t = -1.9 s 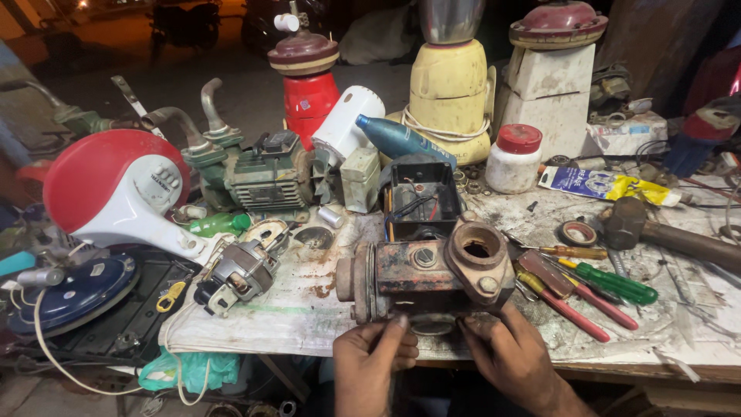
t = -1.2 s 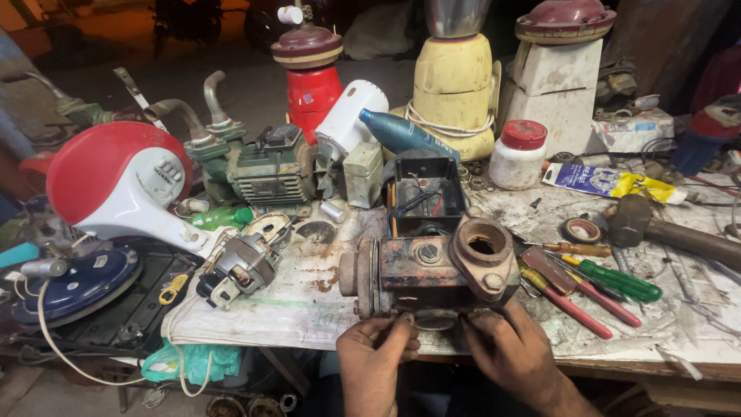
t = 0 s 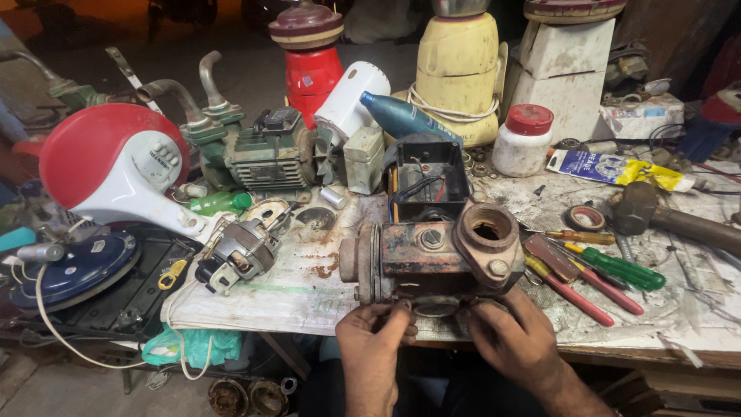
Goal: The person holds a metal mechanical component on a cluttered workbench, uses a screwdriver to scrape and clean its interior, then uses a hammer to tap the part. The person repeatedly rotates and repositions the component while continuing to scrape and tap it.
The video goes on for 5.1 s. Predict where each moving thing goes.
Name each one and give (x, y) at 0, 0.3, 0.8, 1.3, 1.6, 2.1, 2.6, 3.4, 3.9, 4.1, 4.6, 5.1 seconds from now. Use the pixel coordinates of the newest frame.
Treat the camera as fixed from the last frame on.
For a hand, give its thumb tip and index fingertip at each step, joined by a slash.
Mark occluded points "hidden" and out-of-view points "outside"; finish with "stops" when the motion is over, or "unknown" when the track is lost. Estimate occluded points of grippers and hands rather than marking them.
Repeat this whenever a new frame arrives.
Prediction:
rusty metal water pump with black terminal box: (431, 241) (431, 240) (430, 241) (429, 242) (429, 241) (429, 241) (428, 239) (428, 242) (430, 242) (429, 240) (428, 236) (436, 217)
left hand: (406, 305)/(406, 308) (407, 308)/(402, 310) (408, 306)/(405, 309) (411, 307)/(403, 308) (408, 308)/(402, 309) (410, 308)/(404, 306) (408, 306)/(402, 305) (449, 313)/(425, 278) (453, 315)/(430, 278) (452, 312)/(428, 277) (451, 307)/(418, 272) (465, 283)/(435, 258)
right hand: (471, 316)/(481, 303) (468, 313)/(480, 299) (466, 312)/(478, 298) (467, 312)/(479, 298) (466, 313)/(478, 298) (465, 312)/(477, 297) (466, 314)/(475, 299) (469, 315)/(478, 303) (470, 315)/(473, 300) (467, 314)/(478, 299) (469, 308)/(479, 296) (477, 287)/(482, 270)

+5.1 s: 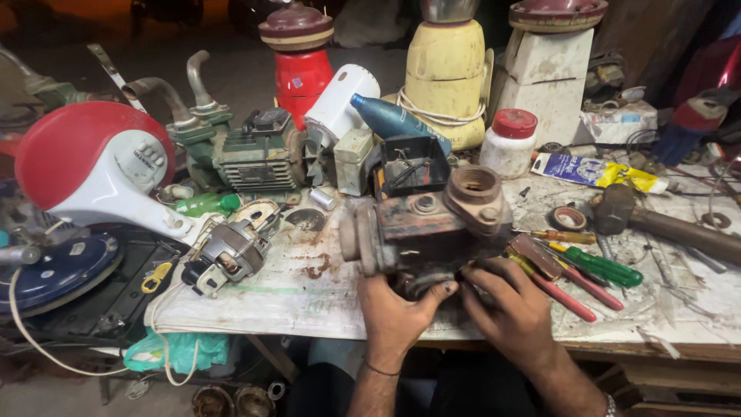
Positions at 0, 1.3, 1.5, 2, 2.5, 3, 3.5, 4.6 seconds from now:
right hand: (465, 287)/(470, 270) (477, 291)/(480, 275) (477, 285)/(488, 271) (476, 284)/(489, 277) (475, 289)/(485, 277) (472, 293)/(481, 279) (470, 290)/(485, 281) (473, 295)/(487, 284)

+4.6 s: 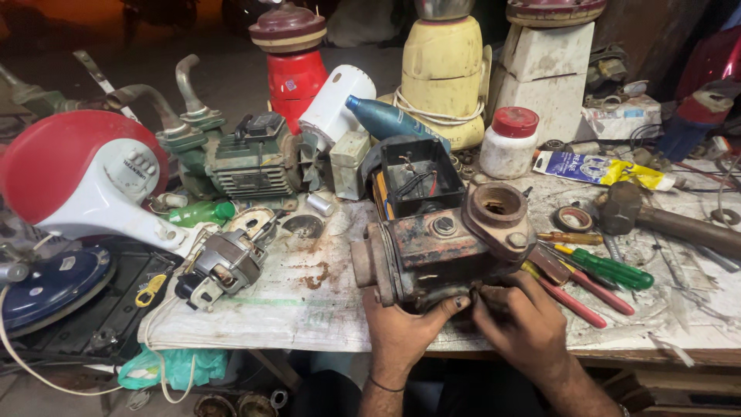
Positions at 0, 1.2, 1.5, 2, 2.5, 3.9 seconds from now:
left hand: (465, 298)/(430, 266) (436, 293)/(436, 278) (437, 298)/(435, 285) (438, 302)/(436, 280) stops
right hand: (477, 299)/(491, 288) (430, 309)/(432, 294) stops

